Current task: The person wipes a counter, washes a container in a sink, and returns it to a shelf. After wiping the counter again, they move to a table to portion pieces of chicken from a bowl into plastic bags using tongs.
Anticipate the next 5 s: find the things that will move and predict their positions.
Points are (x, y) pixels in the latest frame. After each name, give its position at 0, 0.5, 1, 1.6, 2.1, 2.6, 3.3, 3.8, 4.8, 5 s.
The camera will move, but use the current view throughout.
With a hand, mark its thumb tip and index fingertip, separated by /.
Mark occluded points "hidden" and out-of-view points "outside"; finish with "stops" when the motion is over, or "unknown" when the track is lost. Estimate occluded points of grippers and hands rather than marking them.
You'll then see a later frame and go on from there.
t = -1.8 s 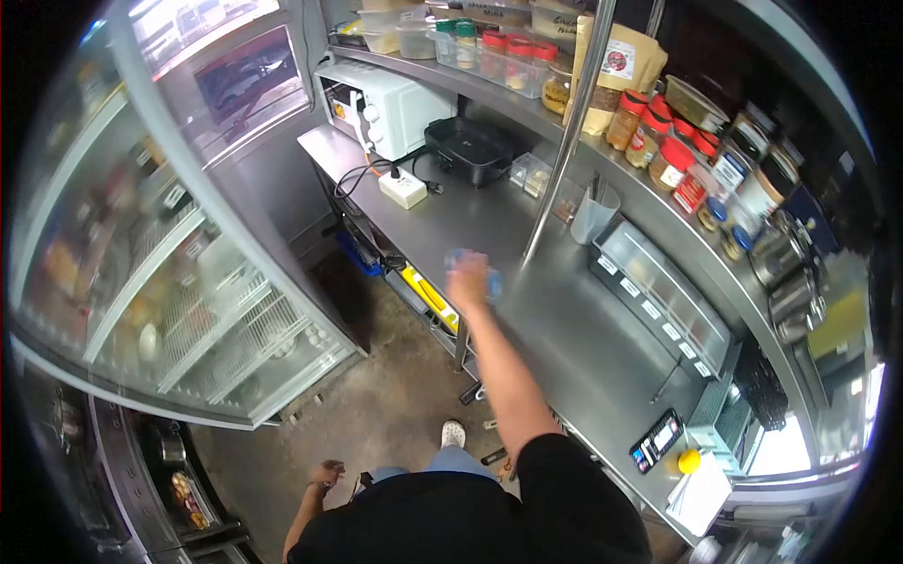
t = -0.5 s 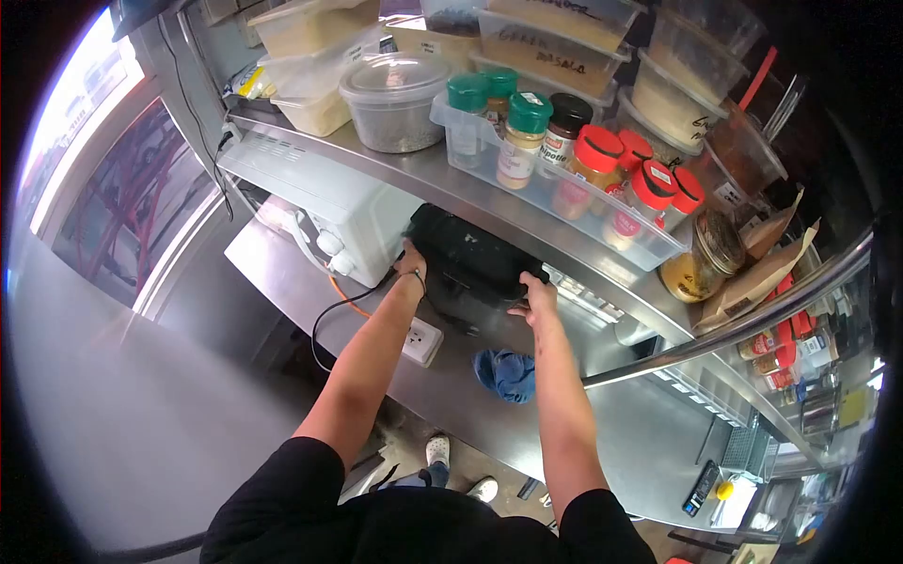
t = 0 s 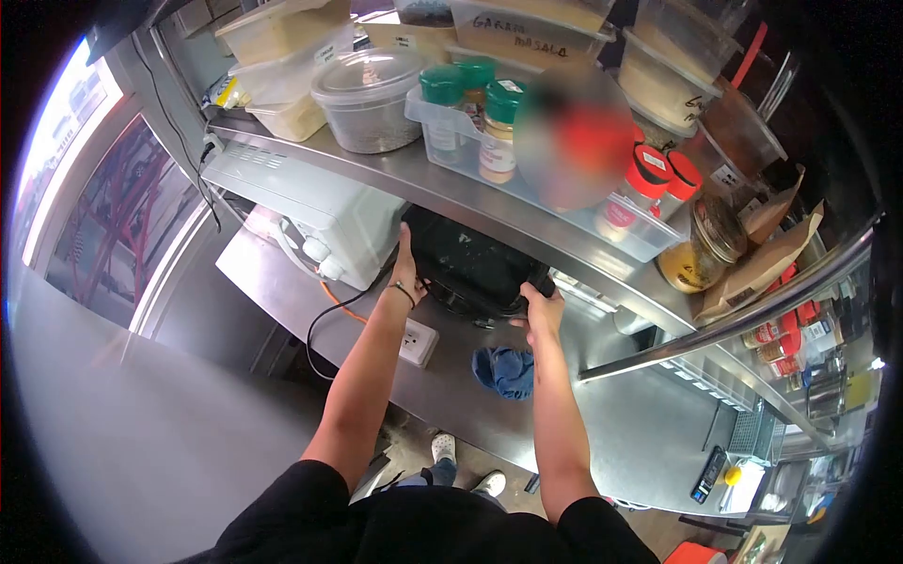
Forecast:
black electric cooking pan: (473, 266) (524, 324) (596, 503) outside hidden hidden hidden hidden hidden hidden
left hand: (401, 223)/(427, 253) (453, 298)/(471, 299) (543, 494)/(552, 464) outside unknown
right hand: (523, 283)/(532, 276) (578, 373)/(601, 347) (620, 549)/(643, 521) outside unknown

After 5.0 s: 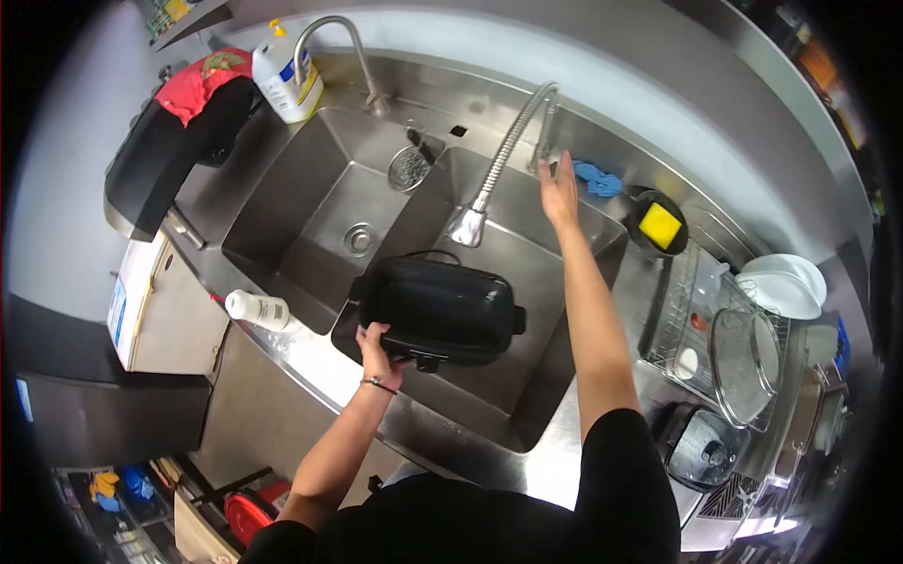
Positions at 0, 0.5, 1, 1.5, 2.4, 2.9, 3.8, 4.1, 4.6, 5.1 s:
black electric cooking pan: (436, 310) (452, 302) (428, 304) (424, 304) (435, 314) (439, 316) (428, 293) (426, 285) (449, 312) (462, 323)
yellow sponge: (659, 226) (659, 226) (657, 223) (596, 247) (448, 304) (440, 305) (535, 285) (568, 278) (661, 226) (661, 226)
left hand: (384, 321)/(376, 317) (401, 311)/(394, 304) (385, 318)/(363, 309) (387, 317)/(356, 309) (420, 322)/(379, 313) (421, 323)/(380, 306) (416, 309)/(371, 288) (421, 313)/(373, 284) (397, 312)/(376, 303) (417, 309)/(417, 310)
right hand: (542, 162)/(560, 154) (621, 194)/(626, 183) (652, 211)/(671, 206) (657, 207)/(664, 197) (439, 308)/(444, 300) (434, 309)/(444, 292) (515, 313)/(517, 299) (565, 292)/(574, 274) (603, 232)/(612, 219) (425, 255)/(433, 258)

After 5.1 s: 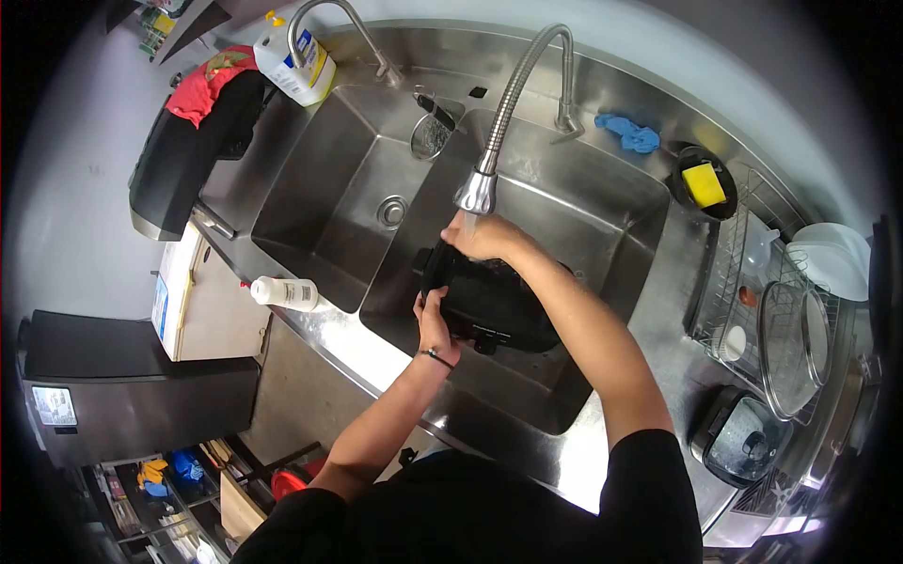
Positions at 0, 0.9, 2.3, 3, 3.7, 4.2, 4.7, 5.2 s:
black electric cooking pan: (491, 296) (468, 283) (459, 262) (480, 290) (405, 250) (423, 243) (523, 280) (503, 311)
left hand: (441, 284)/(444, 284) (431, 273)/(396, 277) (430, 284)/(386, 259) (438, 278)/(410, 285) (405, 295)/(341, 266) (390, 280)/(341, 256) (452, 271)/(469, 274) (469, 302)/(444, 288)
right hand: (444, 226)/(455, 229) (446, 241)/(450, 251) (452, 249)/(456, 247) (428, 238)/(440, 234) (541, 218)/(542, 211) (548, 224)/(552, 215) (617, 229)/(613, 221) (484, 255)/(494, 222)

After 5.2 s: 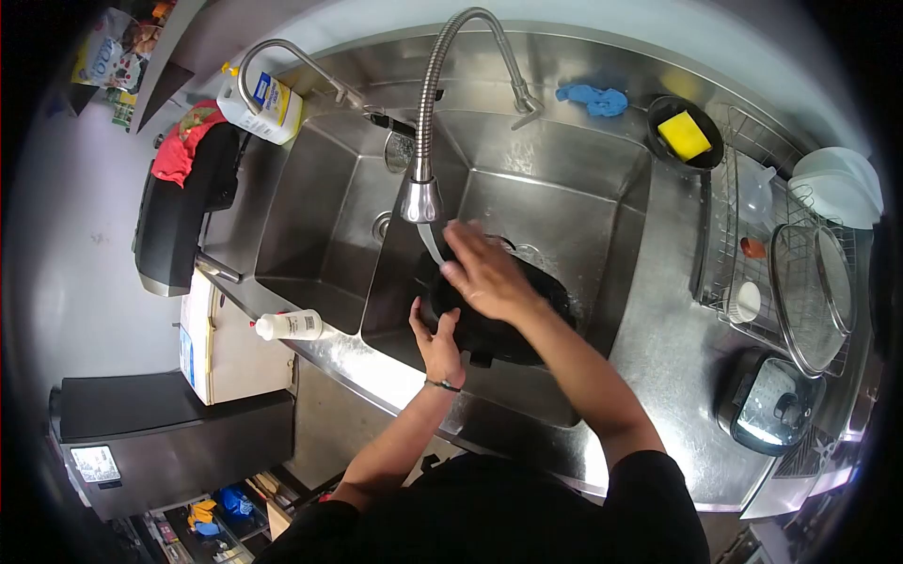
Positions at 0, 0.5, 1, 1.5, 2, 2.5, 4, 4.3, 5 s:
black electric cooking pan: (491, 310) (395, 286) (317, 296) (315, 305) (300, 317) (296, 340) outside outside hidden
left hand: (452, 308)/(431, 297) (384, 328)/(325, 310) (338, 353)/(238, 347) (336, 362)/(237, 355) (322, 398)/(215, 381) (342, 426)/(224, 441) outside outside unknown
right hand: (456, 258)/(462, 223) (536, 199)/(543, 170) (526, 127)/(521, 107) (523, 97)/(541, 98) (558, 212)/(563, 213) (517, 304)/(520, 302) outside outside outside

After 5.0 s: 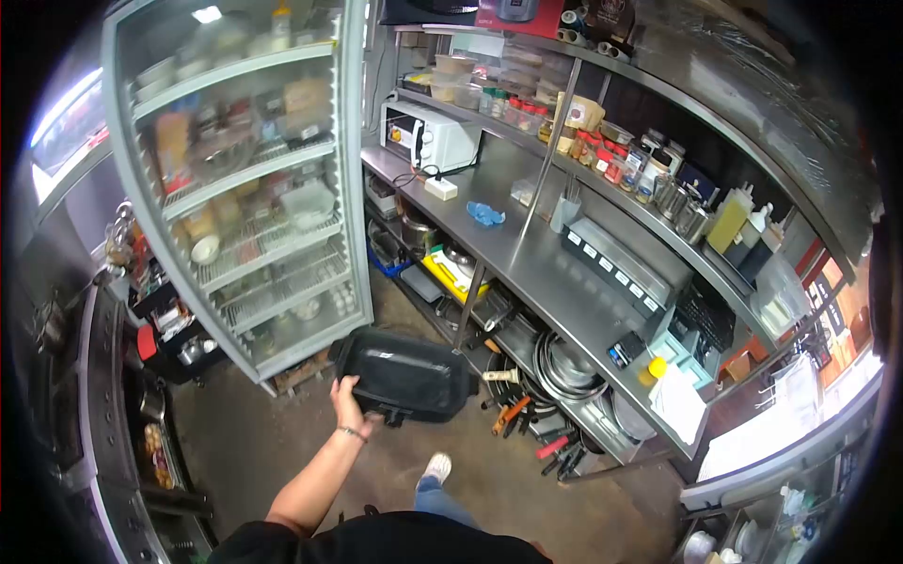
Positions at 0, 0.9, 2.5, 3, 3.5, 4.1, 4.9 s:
blue cleaning cloth: (485, 213) (485, 213) (485, 213) (485, 213) (494, 210) (470, 197) (480, 178)
black electric cooking pan: (404, 375) (482, 161) hidden (485, 174) stops
left hand: (355, 374)/(344, 370) (465, 142)/(453, 149) (534, 239)/(533, 242) (512, 240)/(514, 236) (499, 217)/(499, 212) (471, 204)/(474, 197) (494, 172)/(479, 182)
right hand: (524, 544)/(521, 543) (507, 363)/(505, 370) (485, 462)/(479, 465) (511, 451)/(506, 452) (496, 448)/(492, 454) (522, 437)/(518, 445) (529, 427)/(525, 435)

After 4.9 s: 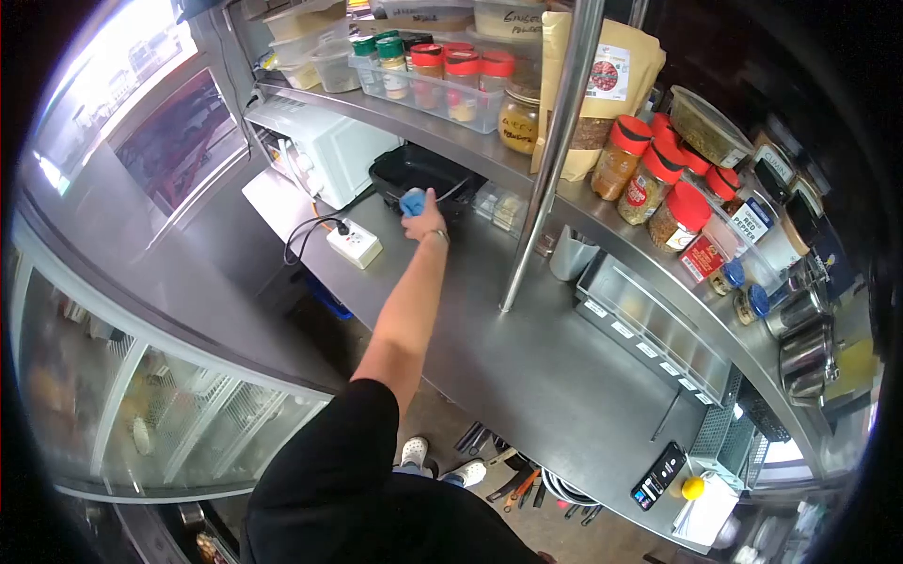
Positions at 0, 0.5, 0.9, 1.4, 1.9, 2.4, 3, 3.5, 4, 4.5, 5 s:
blue cleaning cloth: (413, 203) (414, 221) (414, 220) (414, 235) (418, 213) (410, 209) (571, 290) (404, 356) (449, 300) (485, 393) (560, 390)
left hand: (432, 193)/(413, 212) (412, 204)/(406, 211) (419, 202)/(417, 205) (425, 217)/(393, 228) (434, 197)/(411, 202) (441, 209)/(409, 211) (558, 318)/(574, 297) (404, 365)/(420, 349) (465, 322)/(463, 297) (480, 403)/(490, 394) (555, 414)/(565, 397)
right hand: (538, 538)/(535, 539) (530, 540)/(527, 540) (530, 541)/(527, 540) (526, 544)/(523, 542) (516, 556)/(513, 552) (518, 560)/(515, 556) outside outside/(514, 562) (544, 549)/(542, 546) (521, 553)/(520, 549) outside

